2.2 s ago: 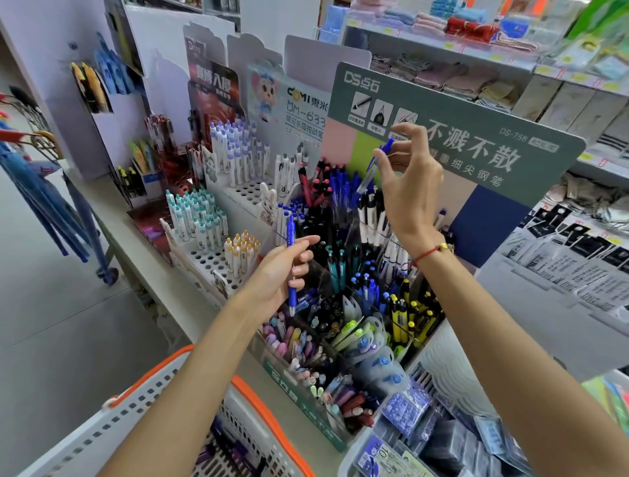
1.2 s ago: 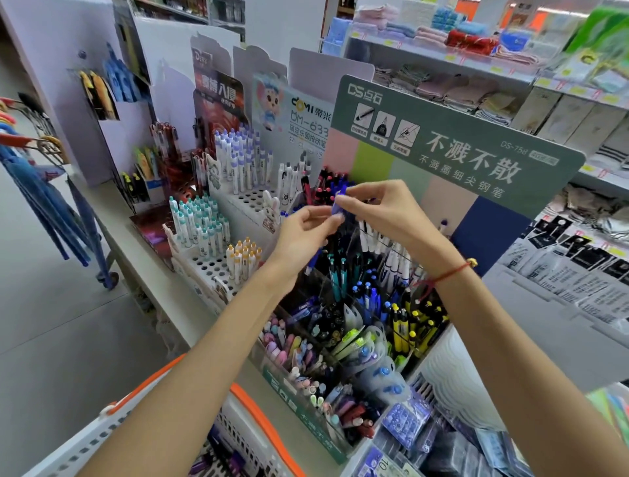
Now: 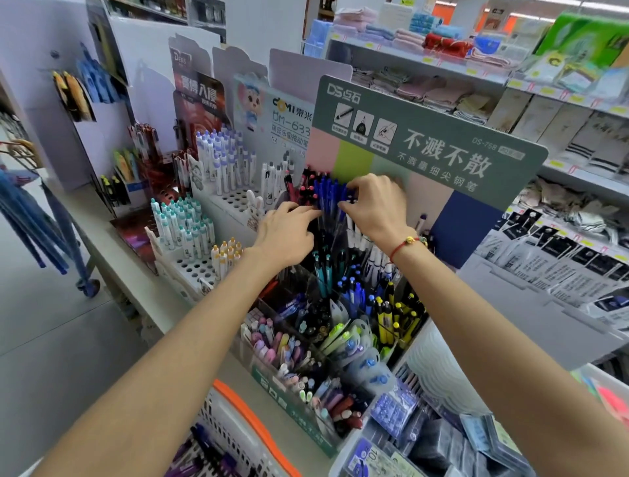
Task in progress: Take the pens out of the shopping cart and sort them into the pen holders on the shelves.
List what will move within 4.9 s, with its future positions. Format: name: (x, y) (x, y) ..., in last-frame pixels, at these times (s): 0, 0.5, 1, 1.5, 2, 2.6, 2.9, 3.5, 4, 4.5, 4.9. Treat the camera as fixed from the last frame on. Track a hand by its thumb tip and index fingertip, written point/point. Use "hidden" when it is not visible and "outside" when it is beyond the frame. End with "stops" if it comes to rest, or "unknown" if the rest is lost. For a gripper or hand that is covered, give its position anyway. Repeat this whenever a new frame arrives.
left hand: (305, 229)/(320, 204) (233, 300)/(242, 291) outside outside outside outside outside outside outside outside outside
right hand: (343, 199)/(351, 192) (267, 306)/(267, 304) outside outside (164, 476)/(157, 466) outside outside outside outside outside outside

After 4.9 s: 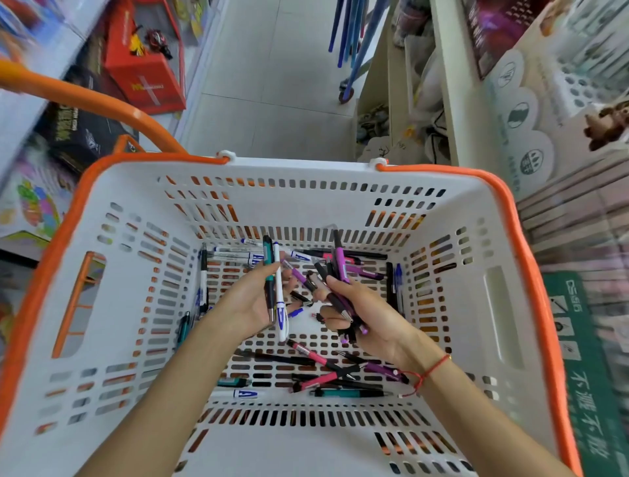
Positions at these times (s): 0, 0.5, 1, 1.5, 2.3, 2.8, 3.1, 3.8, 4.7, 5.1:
teal pen with black grip: (269, 276) (281, 268) (290, 275) (299, 285) (299, 283) (308, 272) (285, 263) (269, 257) (283, 273) (308, 328)
white pen with blue markings: (279, 292) (293, 284) (303, 292) (313, 299) (321, 285) (315, 278) (296, 256) (282, 243) hidden hidden
white pen with black grip: (329, 296) (322, 293) (316, 301) (323, 305) (333, 300) (341, 284) (323, 289) (292, 279) hidden hidden
purple pen with black grip: (342, 275) (339, 270) (335, 272) (338, 295) (343, 294) (359, 287) (343, 289) (340, 285) (345, 331) (329, 379)
slim black pen: (344, 289) (343, 283) (342, 278) (342, 278) (350, 277) (366, 283) (350, 285) (348, 281) (340, 318) (340, 315)
left hand: (285, 264)/(293, 261) (300, 264)/(309, 258) (307, 277)/(316, 268) (318, 292)/(321, 284) (315, 288)/(322, 277) (317, 284)/(325, 282) (314, 261)/(313, 270) (293, 250)/(304, 255) (303, 260)/(308, 285) (342, 335)/(331, 363)
right hand: (323, 279)/(318, 284) (317, 282)/(306, 289) (321, 289)/(317, 294) (319, 293)/(323, 293) (319, 292)/(344, 309) (331, 278)/(339, 296) (314, 285)/(317, 303) (318, 282)/(315, 287) (330, 341)/(323, 346) (319, 375)/(340, 389)

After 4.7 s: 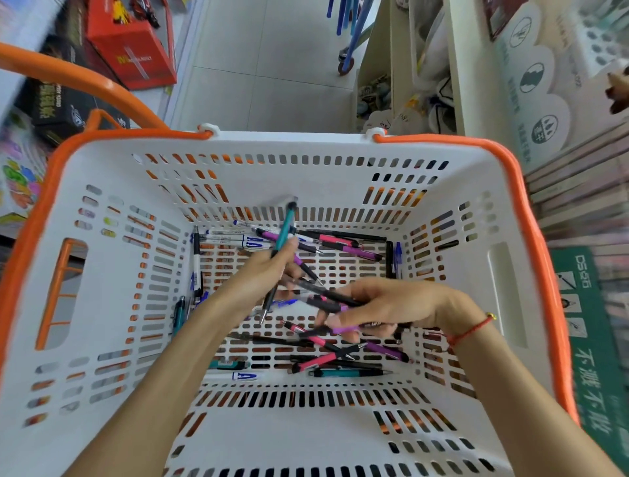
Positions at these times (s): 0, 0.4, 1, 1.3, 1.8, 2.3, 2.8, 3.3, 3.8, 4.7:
teal pen with black grip: (279, 252) (307, 308) (305, 308) (309, 280) (339, 259) (617, 161) hidden hidden hidden hidden
white pen with blue markings: hidden hidden (318, 311) (315, 288) (352, 257) outside hidden hidden hidden hidden
white pen with black grip: hidden hidden (325, 318) (308, 299) (350, 287) (619, 220) hidden hidden hidden hidden
purple pen with black grip: (344, 310) (328, 358) (345, 332) (331, 301) (368, 304) outside hidden hidden hidden hidden
purple pen with black grip: hidden hidden (345, 324) (326, 287) (361, 283) outside hidden hidden hidden hidden
slim black pen: (339, 297) (339, 294) (338, 289) (338, 287) (370, 280) outside hidden hidden hidden hidden
left hand: (301, 238)/(305, 263) (341, 315)/(330, 342) (338, 336)/(330, 350) (333, 294)/(337, 316) (383, 296)/(378, 294) outside unknown
right hand: (329, 320)/(321, 326) (317, 354)/(339, 367) (323, 283)/(323, 334) (340, 242)/(329, 265) (381, 215)/(347, 231) outside unknown

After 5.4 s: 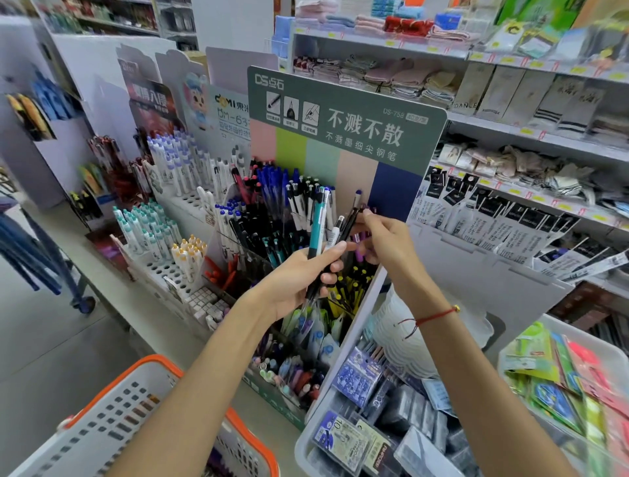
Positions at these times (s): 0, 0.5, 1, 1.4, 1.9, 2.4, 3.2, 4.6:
teal pen with black grip: (314, 238) (305, 239) (204, 236) (206, 237) (214, 234) (214, 241) (226, 240) (269, 233)
white pen with blue markings: (322, 228) (264, 230) (210, 232) (211, 228) (223, 233) (222, 245) (232, 244) (274, 237)
white pen with black grip: (329, 248) (318, 248) (224, 252) (226, 253) (234, 254) (274, 225) (314, 187) (307, 210)
slim black pen: (340, 244) (335, 250) (284, 190) (256, 233) hidden hidden hidden hidden
left hand: (345, 242)/(355, 245) (330, 242)/(339, 249) (231, 232)/(245, 233) (233, 232)/(246, 233) (234, 235)/(240, 236) (233, 239)/(249, 235) (234, 239)/(248, 237) (275, 236)/(292, 228)
right hand: (365, 210)/(347, 228) (353, 223)/(348, 219) (296, 170)/(306, 153) (252, 218)/(254, 218) (246, 206)/(240, 204) (289, 200)/(286, 196) (337, 162)/(334, 154) (297, 183)/(304, 175)

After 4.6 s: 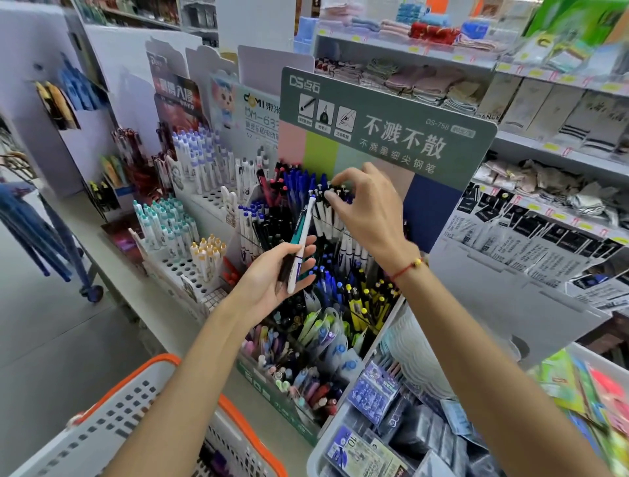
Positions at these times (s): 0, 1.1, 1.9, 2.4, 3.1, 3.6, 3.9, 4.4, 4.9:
teal pen with black grip: (296, 240) (306, 251) (317, 248) (304, 269) hidden hidden hidden hidden hidden
white pen with blue markings: (301, 244) (367, 229) hidden hidden hidden hidden hidden hidden hidden
left hand: (303, 243)/(320, 236) (304, 250)/(323, 239) (287, 272)/(297, 254) (276, 284)/(288, 257) (232, 313)/(235, 291) outside outside outside outside
right hand: (328, 189)/(335, 182) (364, 200)/(366, 194) (313, 228)/(323, 217) (307, 250)/(314, 243) (268, 296)/(258, 291) outside outside outside outside

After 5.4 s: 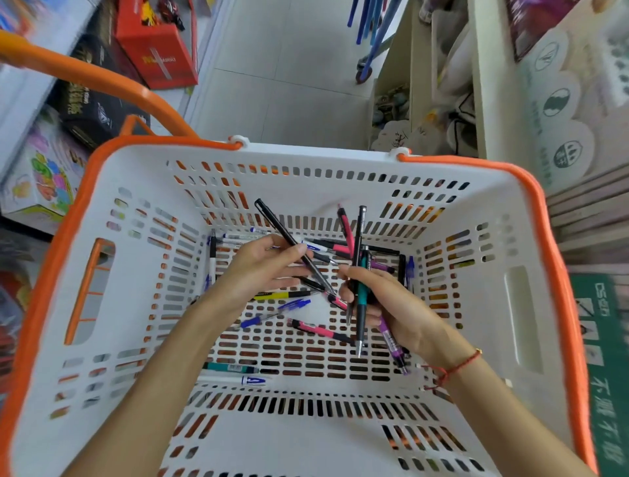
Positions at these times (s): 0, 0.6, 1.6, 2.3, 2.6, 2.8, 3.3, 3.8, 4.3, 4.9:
black pen with silver tip: (297, 248) (275, 256) (306, 285) (259, 266) (263, 277) (268, 276) (276, 294) (276, 273) (272, 271) (466, 296)
slim black pen: (356, 261) (326, 277) (327, 331) (261, 284) (256, 291) (264, 292) (277, 305) (283, 290) (283, 283) (404, 289)
teal pen with black grip: (362, 300) (335, 323) (336, 330) (267, 284) (266, 279) (273, 278) (287, 291) (291, 281) (290, 280) (423, 297)
pink pen with black grip: (348, 241) (309, 259) (327, 293) (308, 297) (292, 300) (288, 287) (298, 294) (302, 278) (297, 270) (430, 290)
purple pen with black grip: (389, 339) (369, 354) (388, 368) (364, 332) (355, 318) (348, 309) (363, 294) (343, 256) (306, 268) (439, 301)
left hand: (303, 246)/(305, 247) (293, 236)/(294, 252) (332, 288)/(319, 312) (275, 246)/(284, 256) (281, 267)/(283, 268) (294, 266)/(286, 271) (303, 280)/(323, 282) (299, 274)/(319, 265) (297, 265)/(317, 262) (448, 289)/(449, 290)
right hand: (339, 268)/(337, 283) (318, 280)/(310, 309) (306, 312)/(314, 321) (315, 289)/(330, 319) (292, 286)/(296, 295) (289, 271)/(295, 287) (296, 283)/(312, 276) (371, 217)/(346, 235) (302, 300)/(299, 279) (502, 266)/(485, 256)

